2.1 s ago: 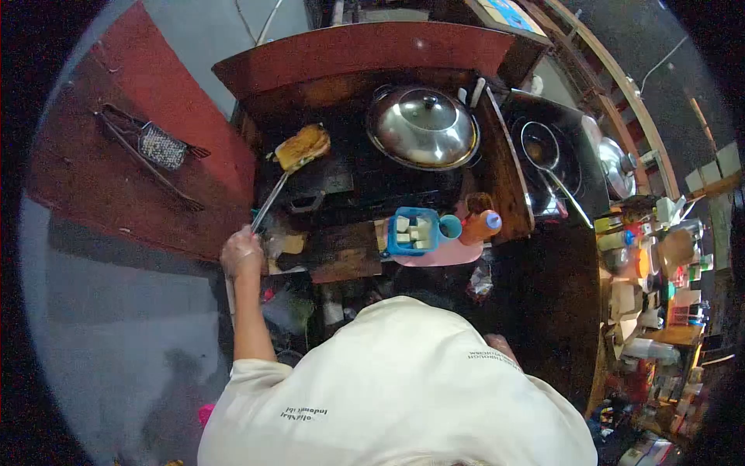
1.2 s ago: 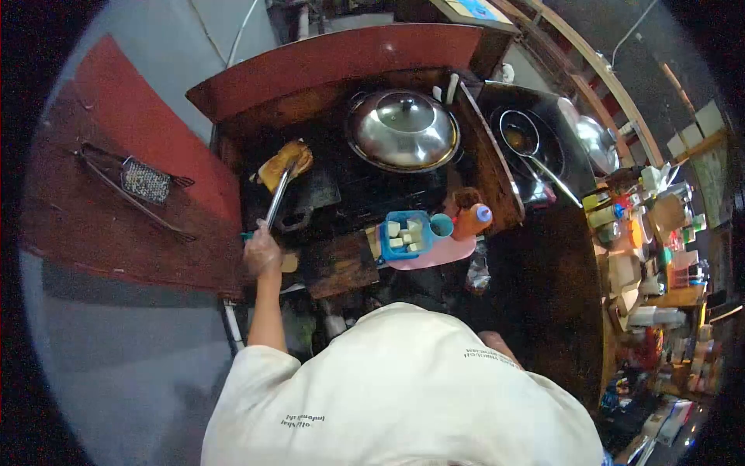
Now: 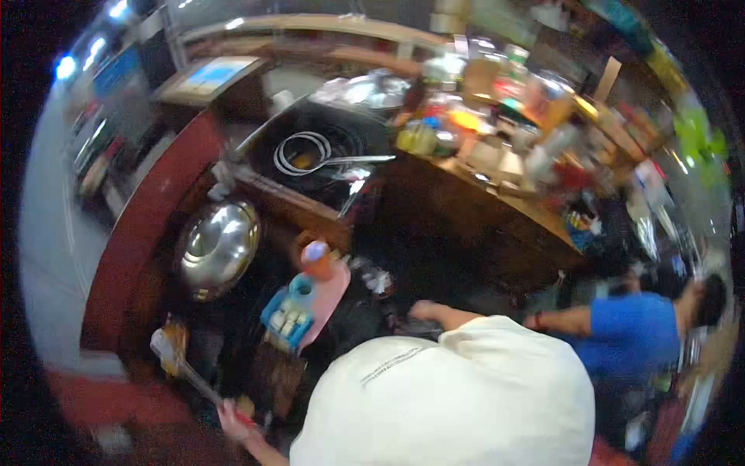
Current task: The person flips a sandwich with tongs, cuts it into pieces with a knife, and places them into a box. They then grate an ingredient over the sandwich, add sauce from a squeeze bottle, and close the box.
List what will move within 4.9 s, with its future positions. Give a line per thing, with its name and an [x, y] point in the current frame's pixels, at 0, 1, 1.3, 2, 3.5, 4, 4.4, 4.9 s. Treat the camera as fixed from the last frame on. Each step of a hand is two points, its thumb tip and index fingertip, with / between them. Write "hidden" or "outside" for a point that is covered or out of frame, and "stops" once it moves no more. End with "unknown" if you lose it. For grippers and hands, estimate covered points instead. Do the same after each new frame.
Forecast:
metal tongs with red handle: [200, 382] [207, 261] [227, 273] [213, 324] [215, 362] [235, 357] [237, 373] [236, 360]
left hand: [225, 402]/[228, 401] [222, 307]/[237, 304] [234, 296]/[250, 289] [236, 352]/[243, 342] [235, 380]/[244, 366] [262, 379]/[281, 370] [262, 389]/[273, 380] [257, 382]/[271, 371]
right hand: [414, 320]/[412, 319] [449, 355]/[448, 354] [433, 334]/[431, 329] [429, 316]/[424, 314] [400, 323]/[400, 319] [389, 324]/[397, 319] [385, 322]/[386, 320] [384, 325]/[385, 322]

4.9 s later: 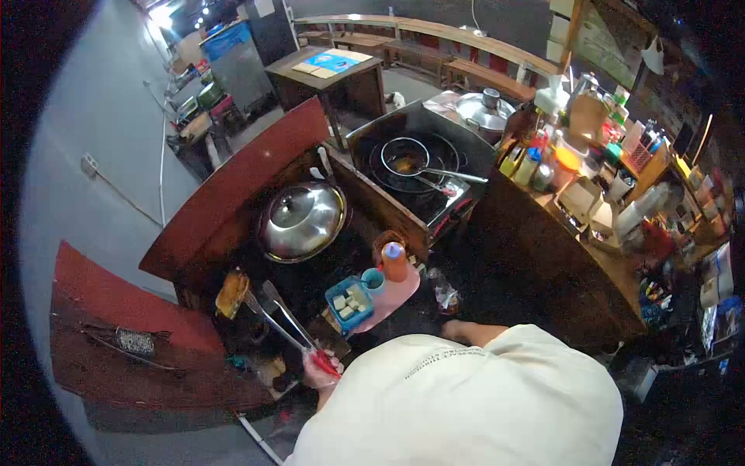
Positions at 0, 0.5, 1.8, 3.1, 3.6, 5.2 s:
metal tongs with red handle: [291, 326] [302, 315] [331, 305] [269, 330] [258, 304] [252, 350]
left hand: [302, 351]/[319, 346] [313, 338]/[334, 343] [339, 330]/[359, 337] [281, 343]/[292, 349] [271, 310]/[281, 319] [271, 364]/[281, 371]
right hand: [443, 341]/[445, 338] [457, 343]/[457, 337] [465, 336]/[465, 334] [461, 352]/[464, 354] [466, 351]/[468, 351] [472, 334]/[470, 332]

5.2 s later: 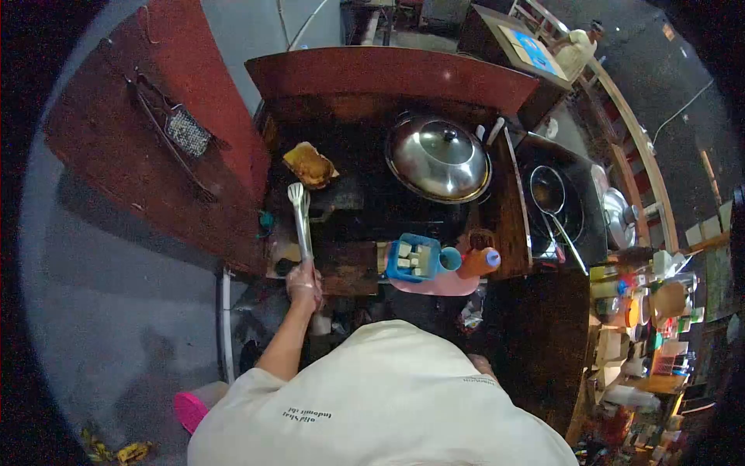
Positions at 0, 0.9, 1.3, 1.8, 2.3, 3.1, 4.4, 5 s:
metal tongs with red handle: [303, 231] [307, 200] [339, 290] [361, 320] [225, 138] [188, 172] [152, 168] [152, 168]
toasted sandwich: [311, 165] [315, 172] [335, 261] [348, 270] stops
left hand: [309, 258]/[313, 272] [313, 218]/[315, 229] [356, 316]/[365, 323] [378, 341]/[386, 351] [207, 231]/[197, 213] [129, 146]/[138, 127] [351, 221]/[341, 226] [475, 123]/[473, 120]
right hand: [462, 362]/[462, 359] [474, 371]/[473, 370] [529, 338]/[523, 339] [534, 342]/[532, 344] [476, 319]/[472, 316] [419, 308]/[417, 304] [482, 373]/[481, 368] [510, 395]/[506, 393]

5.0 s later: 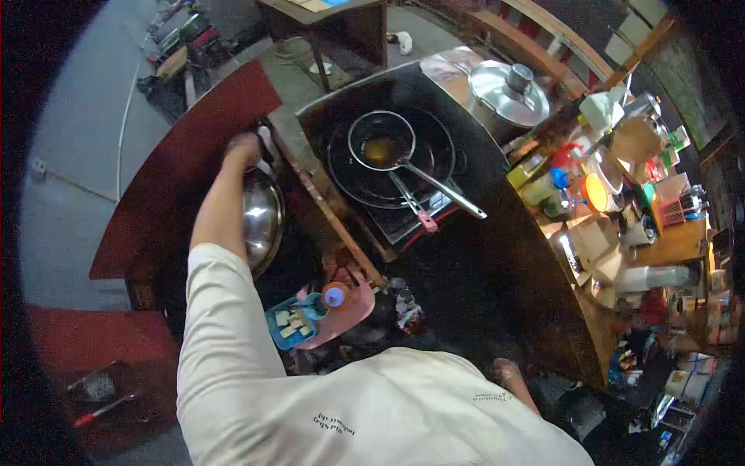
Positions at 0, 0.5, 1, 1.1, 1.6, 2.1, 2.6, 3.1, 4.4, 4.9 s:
white-handled knife: [264, 167] [242, 151] [217, 334] [208, 337] [192, 386] [226, 382] [211, 351] [219, 374] [282, 411] [254, 395]
domed steel wok lid: [256, 219] [256, 219] [256, 219] [256, 219] [256, 219] [234, 235] [233, 227] [346, 157] [390, 164] [385, 169]
left hand: [249, 153]/[249, 149] [228, 135]/[224, 129] [220, 375]/[212, 368] [211, 392]/[205, 384] [209, 398]/[220, 397] [250, 401]/[241, 394] [248, 364]/[247, 345] [247, 403]/[241, 391] [294, 421]/[300, 421] [261, 402]/[262, 402]
right hand: [497, 362]/[493, 361] [478, 344]/[479, 343] [210, 355]/[208, 360] [218, 386]/[224, 386] [189, 307]/[193, 299] [203, 219]/[205, 216] [202, 213]/[201, 204] [326, 129]/[326, 106] [384, 132]/[394, 120] [286, 402]/[291, 396]

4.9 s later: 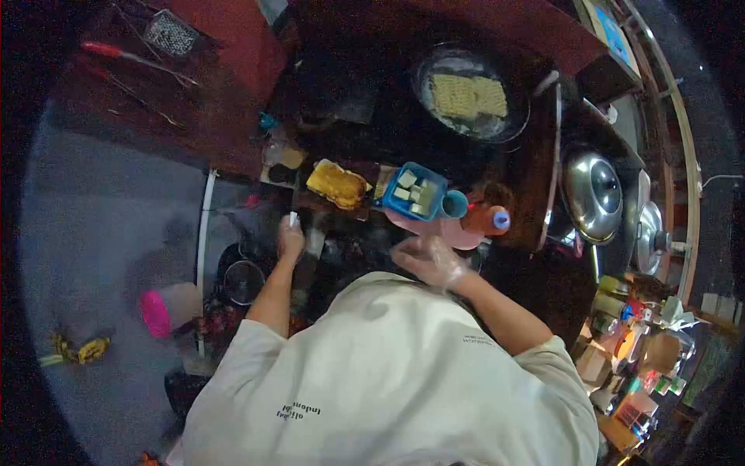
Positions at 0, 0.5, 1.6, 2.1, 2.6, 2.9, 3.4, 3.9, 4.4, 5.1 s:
white-handled knife: [294, 207] [299, 197] [310, 186] [319, 190] [318, 189] [319, 190] [323, 190] [331, 193] [328, 191] [342, 191]
left hand: [296, 219]/[295, 220] [296, 214]/[293, 199] [307, 216]/[306, 190] [315, 223]/[313, 198] [318, 216]/[313, 192] [313, 221]/[312, 198] [319, 220]/[317, 194] [327, 227]/[326, 200] [324, 225]/[322, 196] [338, 224]/[337, 196]
right hand: [402, 257]/[402, 254] [358, 201]/[358, 211] [361, 199]/[368, 202] [358, 193]/[365, 205] [356, 196]/[363, 202] stops

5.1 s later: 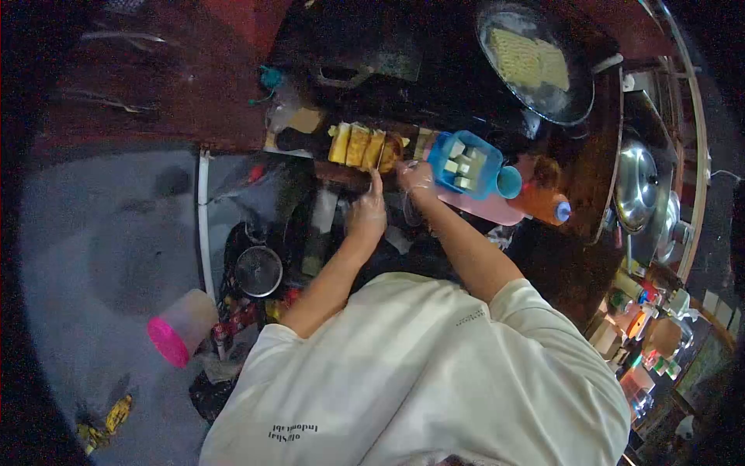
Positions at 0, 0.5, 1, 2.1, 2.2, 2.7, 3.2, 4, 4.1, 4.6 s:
white-handled knife: [378, 163] [379, 160] [378, 188] [305, 181] [327, 159] [370, 139] [370, 141] [351, 150] [351, 148] [339, 156]
left hand: [375, 205]/[372, 169] [376, 204]/[374, 170] [380, 227]/[372, 196] [285, 208]/[292, 180] [299, 188]/[311, 164] [333, 158]/[360, 139] [338, 166]/[363, 140] [321, 166]/[342, 149] [323, 166]/[346, 150] [314, 173]/[334, 159]
right hand: [397, 162]/[403, 168] [394, 163]/[404, 170] [393, 165]/[402, 171] [386, 151]/[414, 131] [376, 158]/[422, 142] [348, 160]/[409, 148] [353, 161]/[407, 147] [350, 158]/[405, 144] stops

